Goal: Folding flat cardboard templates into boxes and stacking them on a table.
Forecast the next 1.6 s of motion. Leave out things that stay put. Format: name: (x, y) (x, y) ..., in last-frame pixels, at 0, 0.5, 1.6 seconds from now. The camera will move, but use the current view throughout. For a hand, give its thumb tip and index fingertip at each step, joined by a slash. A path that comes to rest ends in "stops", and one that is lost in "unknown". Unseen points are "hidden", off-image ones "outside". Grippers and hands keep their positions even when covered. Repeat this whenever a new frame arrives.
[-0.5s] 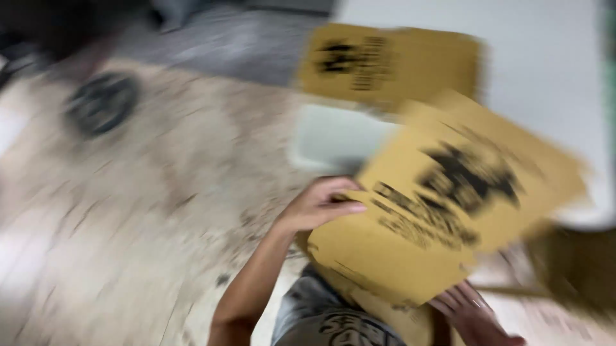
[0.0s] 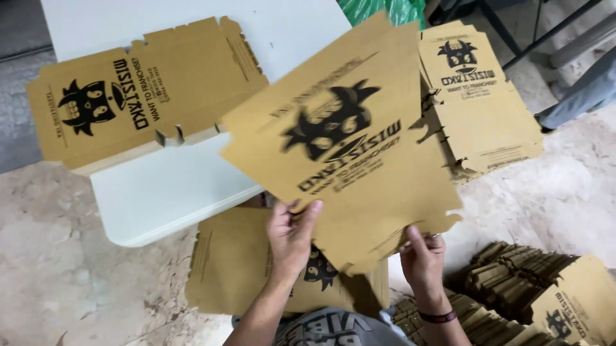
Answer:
flat printed cardboard template: (346, 154) (471, 94) (479, 100)
printed cardboard template with folded side flaps: (274, 264) (274, 264) (323, 257)
left hand: (314, 209)/(303, 198) (226, 248)/(219, 239) (230, 262)/(222, 248)
right hand: (411, 227)/(410, 234) (509, 137)/(515, 141) (364, 247)/(362, 240)

